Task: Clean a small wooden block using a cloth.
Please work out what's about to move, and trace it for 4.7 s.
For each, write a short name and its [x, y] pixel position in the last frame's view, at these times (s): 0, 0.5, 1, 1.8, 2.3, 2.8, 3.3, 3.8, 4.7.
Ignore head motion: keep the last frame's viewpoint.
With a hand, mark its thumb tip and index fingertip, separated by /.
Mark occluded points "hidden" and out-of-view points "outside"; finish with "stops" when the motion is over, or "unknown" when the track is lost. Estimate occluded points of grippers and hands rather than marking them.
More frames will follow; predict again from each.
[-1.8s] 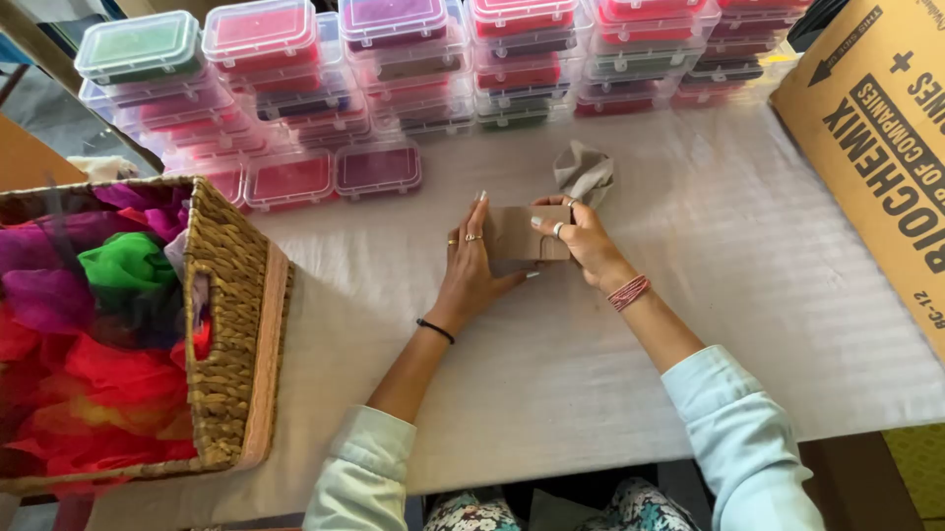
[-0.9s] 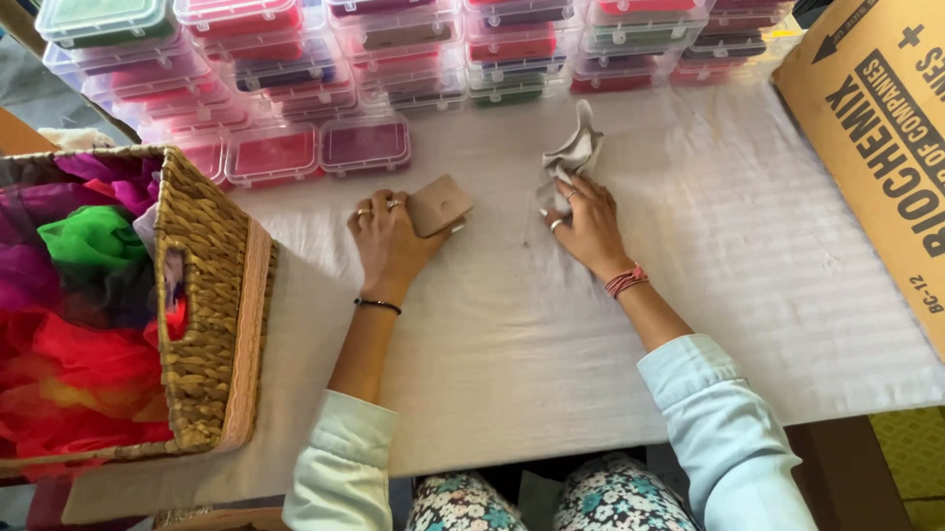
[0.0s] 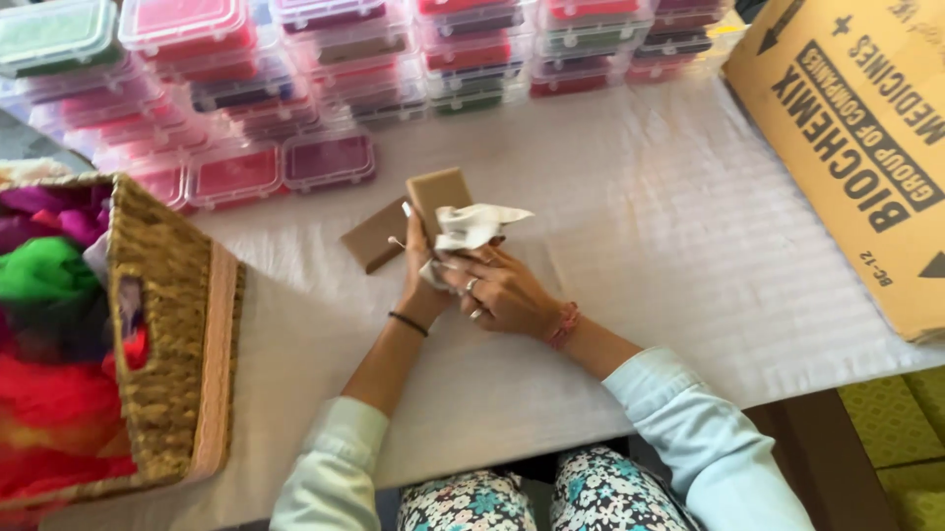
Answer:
light brown wooden block: [442, 205] [459, 206] [462, 205] [466, 209] [471, 230] [471, 256] [472, 213] [464, 224] [465, 236]
white cloth: [470, 233] [446, 235] [461, 235] [459, 234] [475, 201] [468, 212] [481, 234] [534, 205] [468, 213]
left hand: [409, 207]/[476, 208] [423, 228]/[478, 219] [434, 226]/[474, 219] [422, 221]/[471, 214] [442, 222]/[463, 213] [441, 219]/[452, 206] [428, 215]/[473, 211] [433, 215]/[483, 222] [437, 217]/[452, 209]
right hand: [466, 293]/[436, 266] [457, 280]/[434, 227] [477, 242]/[458, 203] [482, 267]/[449, 230] [502, 230]/[472, 188] [489, 257]/[460, 219] [488, 264]/[443, 242] [556, 197]/[558, 169] [509, 249]/[473, 206]

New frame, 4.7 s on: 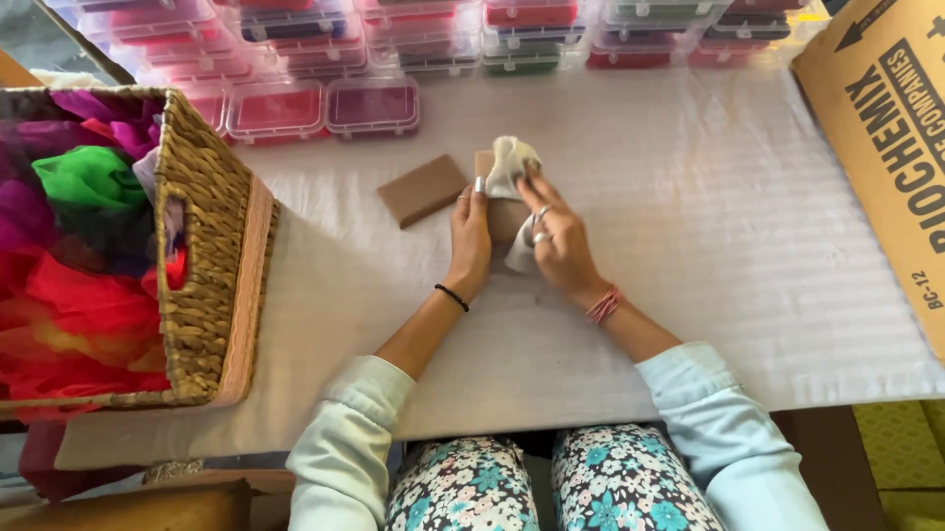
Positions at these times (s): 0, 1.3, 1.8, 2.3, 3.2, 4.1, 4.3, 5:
light brown wooden block: [501, 209] [485, 186] [505, 195] [507, 218] [475, 188] [488, 182] [490, 182] [498, 180]
white cloth: [514, 184] [514, 169] [478, 176] [514, 155] [488, 207] [499, 198] [519, 180] [505, 190]
left hand: [476, 186]/[491, 179] [481, 191]/[500, 173] [475, 190]/[513, 182] [487, 192]/[527, 191] [446, 189]/[500, 179] [447, 189]/[499, 189] [481, 200]/[498, 181] [443, 185]/[495, 185]
right hand: [548, 228]/[518, 179] [506, 225]/[514, 173] [499, 243]/[480, 185] [529, 227]/[516, 180] [529, 246]/[498, 227] [484, 254]/[476, 205] [495, 232]/[489, 185] [478, 262]/[479, 202]

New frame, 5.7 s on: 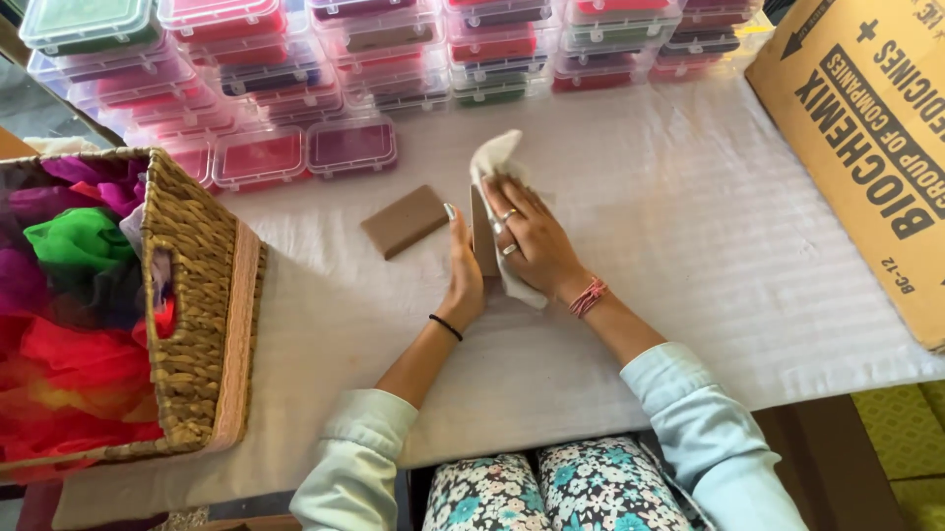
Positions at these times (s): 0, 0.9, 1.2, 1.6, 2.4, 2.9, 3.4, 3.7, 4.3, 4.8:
light brown wooden block: [483, 233] [502, 225] [464, 213] [481, 200] [505, 218] [488, 221] [504, 218] [498, 224] [495, 239] [504, 237]
white cloth: [502, 180] [535, 224] [506, 244] [503, 213] [572, 219] [506, 202] [546, 186] [502, 200] [486, 204] [496, 184]
left hand: [452, 216]/[500, 216] [487, 217]/[499, 217] [451, 205]/[458, 205] [468, 215]/[502, 202] [472, 207]/[518, 201] [455, 209]/[495, 205] [470, 207]/[511, 205] [470, 210]/[503, 204] [452, 208]/[510, 204] [460, 205]/[519, 212]
right hand: [502, 239]/[484, 185] [543, 197]/[536, 175] [500, 236]/[500, 208] [494, 239]/[490, 208] [573, 185]/[575, 175] [520, 236]/[521, 197] [559, 201]/[550, 168] [521, 232]/[506, 206] [506, 229]/[483, 208] [522, 197]/[515, 185]

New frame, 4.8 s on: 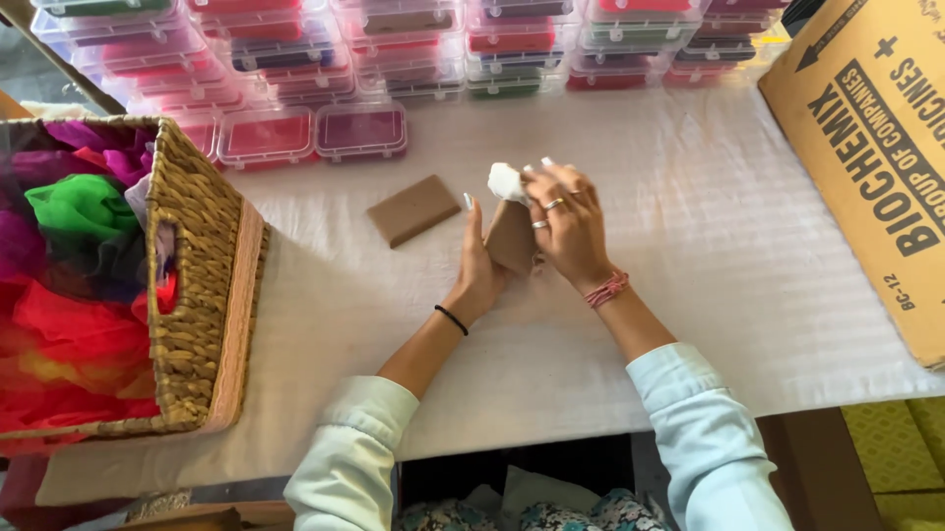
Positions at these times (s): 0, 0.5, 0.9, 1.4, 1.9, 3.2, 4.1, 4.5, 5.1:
light brown wooden block: [511, 237] [502, 201] [495, 194] [497, 204] [484, 207] [512, 247] [472, 204] [514, 212] [502, 204]
white cloth: [508, 183] [522, 213] [503, 220] [525, 220] [537, 224] [537, 188] [504, 227] [552, 199] [538, 228]
left hand: [469, 202]/[527, 213] [454, 202]/[506, 201] [456, 206]/[503, 205] [459, 203]/[503, 201] [449, 200]/[497, 195] [501, 214]/[526, 214] [452, 203]/[462, 197] [500, 210]/[508, 218] [476, 204]/[458, 186]
right hand: [532, 198]/[527, 185] [502, 253]/[495, 235] [517, 257]/[486, 227] [541, 253]/[510, 233] [539, 248]/[527, 250] [529, 218]/[513, 189] [516, 246]/[506, 219] [553, 210]/[547, 190] [531, 217]/[530, 199]

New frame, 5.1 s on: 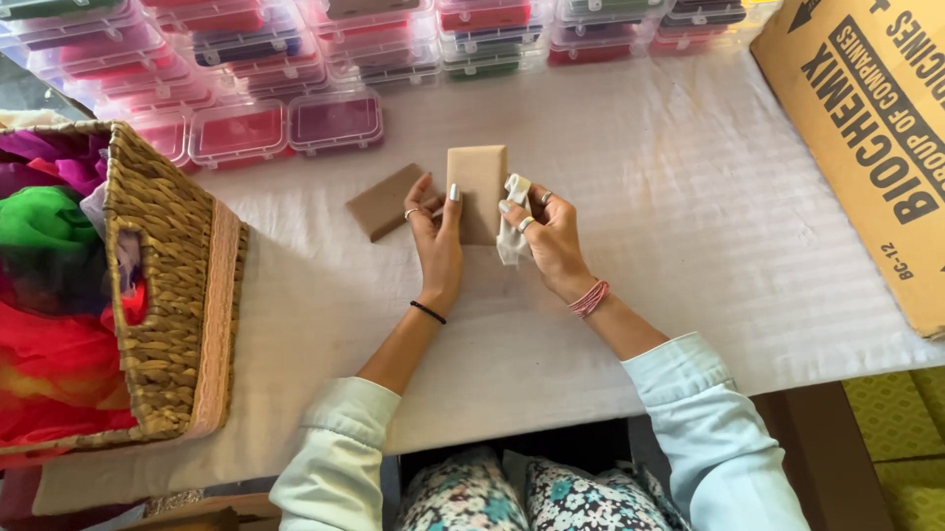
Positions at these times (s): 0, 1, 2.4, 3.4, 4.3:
light brown wooden block: [477, 193] [475, 212] [466, 217] [453, 206] [504, 241]
white cloth: [514, 217] [492, 176] [477, 185] [507, 213] [504, 185]
left hand: [450, 195]/[431, 176] [448, 197]/[480, 195] [430, 199]/[489, 204] [397, 188]/[471, 184] [503, 224]/[504, 198]
right hand: [505, 205]/[504, 187] [511, 215]/[497, 186] [480, 220]/[478, 193] [536, 227]/[505, 209] [514, 195]/[510, 171]

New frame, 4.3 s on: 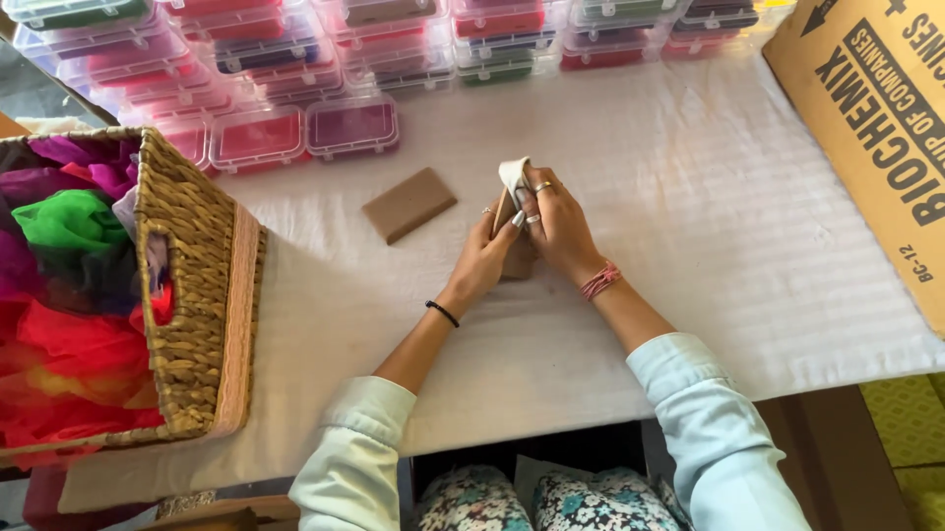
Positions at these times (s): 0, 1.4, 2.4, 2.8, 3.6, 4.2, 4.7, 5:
light brown wooden block: [515, 239] [488, 211] [467, 194] [476, 197] [472, 205] [471, 200] [475, 194] [488, 201]
white cloth: [515, 183] [517, 212] [477, 214] [482, 217] [494, 204] [484, 229] [477, 212] [491, 203]
left hand: [514, 221]/[515, 196] [480, 212]/[448, 186] [451, 202]/[486, 194] [452, 200]/[501, 197] [448, 202]/[489, 195] [427, 202]/[489, 187] [424, 198]/[495, 189] [440, 197]/[502, 190]
right hand: [525, 192]/[522, 169] [525, 208]/[515, 218] [484, 261]/[477, 220] [498, 257]/[484, 226] [500, 240]/[488, 212] [485, 268]/[465, 246] [484, 250]/[469, 229] [501, 242]/[481, 212]

